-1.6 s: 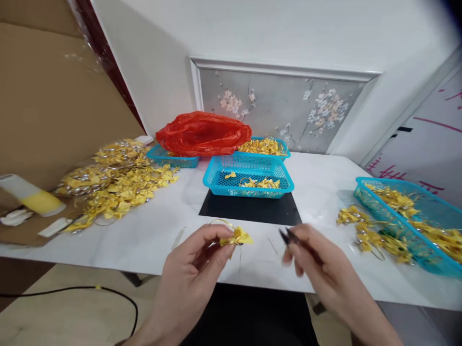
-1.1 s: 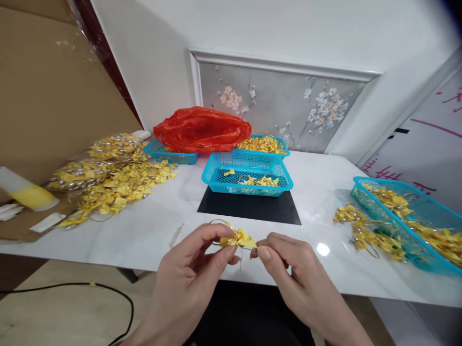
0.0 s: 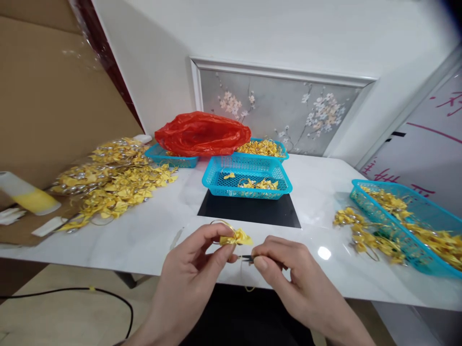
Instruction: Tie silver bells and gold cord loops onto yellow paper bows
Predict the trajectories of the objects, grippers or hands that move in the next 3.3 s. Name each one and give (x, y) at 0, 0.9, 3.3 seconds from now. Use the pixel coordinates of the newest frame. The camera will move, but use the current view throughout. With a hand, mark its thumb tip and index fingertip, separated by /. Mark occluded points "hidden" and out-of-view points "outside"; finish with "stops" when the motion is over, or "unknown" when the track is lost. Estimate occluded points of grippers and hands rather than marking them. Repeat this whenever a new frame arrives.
yellow bow with silver bell and gold loop: (237, 237) (244, 245) hidden
metal thread snips: (256, 259) hidden (297, 227)
left hand: (231, 245)/(233, 237) (238, 250)/(244, 246) (153, 229)/(157, 216)
right hand: (258, 254)/(256, 271) (254, 248)/(261, 274) (280, 241)/(277, 247)

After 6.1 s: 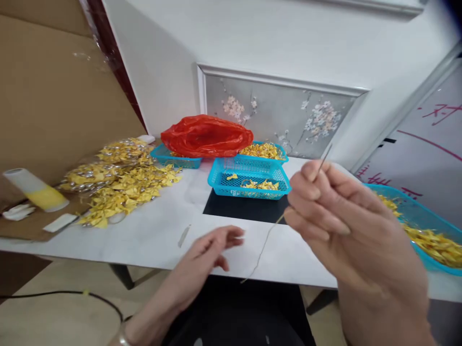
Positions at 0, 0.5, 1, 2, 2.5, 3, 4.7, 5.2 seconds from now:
needle with gold thread: (322, 163) (382, 52) (369, 39) (363, 195) (360, 208) (385, 218) (458, 231) (451, 239)
left hand: (225, 231)/(237, 233) (268, 251)/(273, 255) (275, 253)/(269, 253) (207, 226)/(198, 222) (212, 228)/(203, 236) (236, 258)/(246, 265) (213, 274)/(207, 275) (242, 164)/(242, 159)
right hand: (306, 174)/(313, 188) (357, 78)/(403, 83) (350, 68)/(391, 69) (358, 194)/(357, 200) (361, 210)/(353, 215) (397, 227)/(388, 232) unknown

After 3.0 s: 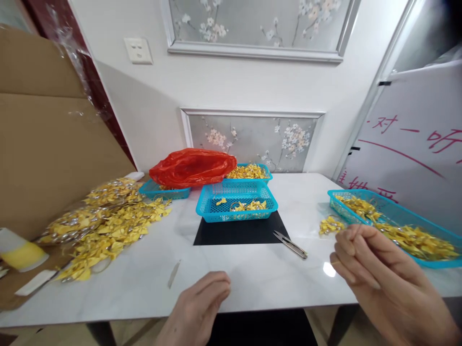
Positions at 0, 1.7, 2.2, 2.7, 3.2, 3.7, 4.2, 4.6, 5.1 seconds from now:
needle with gold thread: (345, 230) (400, 233) (407, 240) (396, 247) (297, 259) (252, 265) hidden hidden hidden
yellow bow with silver bell and gold loop: (221, 202) (221, 202) (221, 202) (227, 192) (259, 262) (244, 277) (248, 289) (248, 286) (244, 288)
left hand: (229, 291)/(238, 297) (204, 313)/(199, 315) (230, 192)/(229, 187) (241, 185)/(238, 182) (255, 235)/(266, 247) (232, 269)/(233, 253) (243, 280)/(237, 267) (245, 283)/(236, 281) (242, 291)/(238, 270)

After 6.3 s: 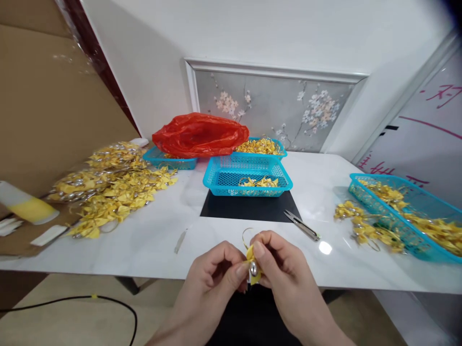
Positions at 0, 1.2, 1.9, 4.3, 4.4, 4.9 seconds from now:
yellow bow with silver bell and gold loop: (252, 264) (247, 266) (250, 264) (221, 256) (229, 259) (243, 269)
left hand: (251, 258)/(243, 281) (243, 246)/(238, 246) (244, 260)/(244, 248) (226, 257)/(210, 244) (230, 258)/(215, 246) (238, 263)/(236, 256)
right hand: (253, 241)/(253, 259) (253, 247)/(258, 273) (258, 260)/(255, 279) (279, 251)/(265, 292) (276, 253)/(260, 284) (270, 260)/(253, 280)

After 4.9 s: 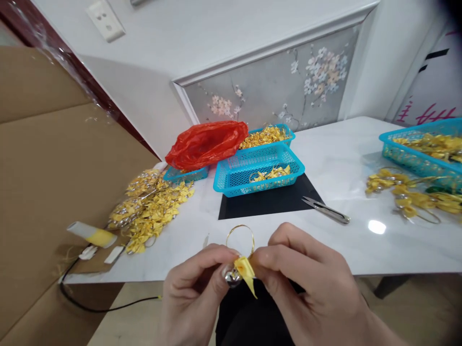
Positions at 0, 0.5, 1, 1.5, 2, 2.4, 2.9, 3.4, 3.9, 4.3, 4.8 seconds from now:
yellow bow with silver bell and gold loop: (241, 270) (250, 268) (248, 261) (246, 252) (245, 255) (248, 255) (250, 259) (252, 258) (249, 257) (252, 258) (253, 264)
left hand: (237, 264)/(233, 259) (252, 287)/(244, 260) (237, 256)/(247, 258) (234, 248)/(246, 243) (238, 245)/(248, 259) (239, 248)/(248, 265) (242, 250)/(249, 268) (240, 254)/(249, 272) (239, 252)/(250, 270) (241, 253)/(250, 272) (235, 250)/(250, 268)
right hand: (267, 258)/(253, 280) (268, 264)/(252, 275) (263, 263)/(245, 269) (264, 262)/(245, 264) (262, 256)/(247, 263) (265, 257)/(248, 261) (264, 260)/(253, 267) (262, 261)/(249, 263) (261, 262)/(247, 266) (261, 263)/(250, 264) (262, 263)/(257, 276)

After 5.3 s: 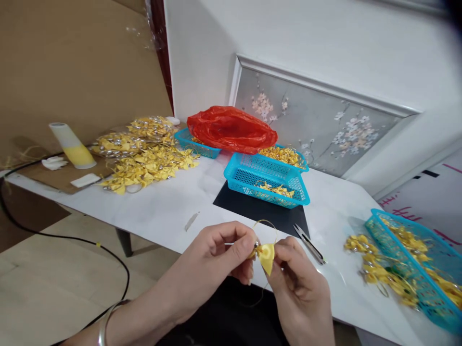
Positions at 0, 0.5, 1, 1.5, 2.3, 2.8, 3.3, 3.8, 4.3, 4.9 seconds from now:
needle with gold thread: hidden hidden hidden hidden hidden hidden (309, 248) (283, 243) (286, 273) (270, 253)
yellow bow with silver bell and gold loop: (263, 254) (261, 251) (260, 260) (263, 265) (254, 249) (236, 225) (255, 250) (270, 257) (264, 251) (263, 246)
left hand: (262, 237)/(259, 260) (263, 258)/(266, 251) (262, 269)/(267, 262) (260, 276)/(271, 268) (250, 256)/(258, 253) (238, 229)/(238, 224) (253, 255)/(256, 250) (259, 253)/(267, 258) (247, 248)/(263, 250) (247, 243)/(263, 244)
right hand: (268, 258)/(259, 261) (270, 256)/(262, 256) (272, 253)/(269, 257) (274, 253)/(273, 248) (264, 271)/(245, 278) unknown

